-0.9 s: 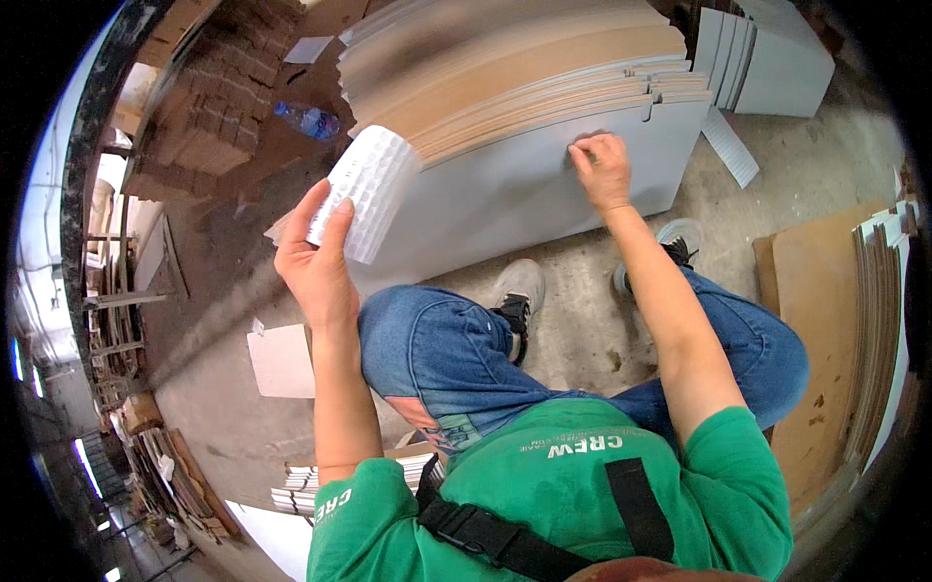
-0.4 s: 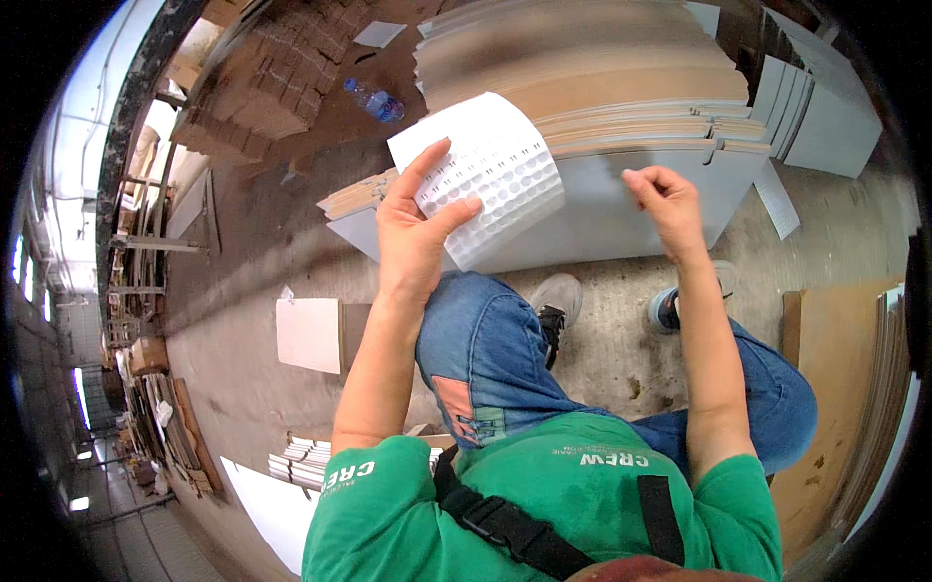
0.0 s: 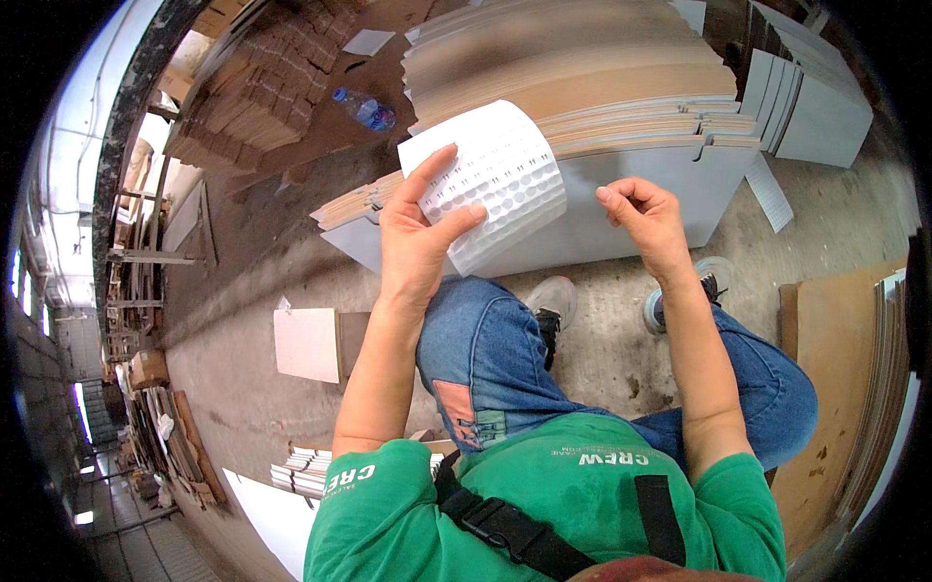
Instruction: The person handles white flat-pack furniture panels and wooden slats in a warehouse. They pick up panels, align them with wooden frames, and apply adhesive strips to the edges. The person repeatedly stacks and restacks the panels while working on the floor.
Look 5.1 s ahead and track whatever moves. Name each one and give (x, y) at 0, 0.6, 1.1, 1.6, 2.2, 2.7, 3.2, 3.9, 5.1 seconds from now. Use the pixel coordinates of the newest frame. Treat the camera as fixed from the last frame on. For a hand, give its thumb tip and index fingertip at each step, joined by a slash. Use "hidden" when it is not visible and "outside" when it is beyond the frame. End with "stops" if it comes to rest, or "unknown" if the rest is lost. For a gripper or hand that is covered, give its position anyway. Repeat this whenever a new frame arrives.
white sheet of adhesive dots: (486, 183) (527, 126) (510, 76) stops
bundle of white-faced cardboard panels: (565, 182) (565, 182) (565, 182) (565, 182) (565, 182) (555, 201) (566, 239) (553, 226) (561, 219)
left hand: (486, 213)/(457, 150) (521, 149)/(508, 86) (486, 86)/(449, 68) (346, 209)/(328, 197) (310, 216)/(335, 211) (327, 202)/(335, 197) (313, 246)/(330, 237) (318, 234)/(338, 228) (330, 256)/(332, 256)
right hand: (601, 194)/(604, 202) (639, 152)/(647, 165) (715, 268)/(720, 270) (723, 322)/(718, 331) (718, 356)/(714, 369) (806, 168)/(806, 182) (778, 130)/(760, 137) (635, 154)/(630, 131) (640, 160)/(636, 140)

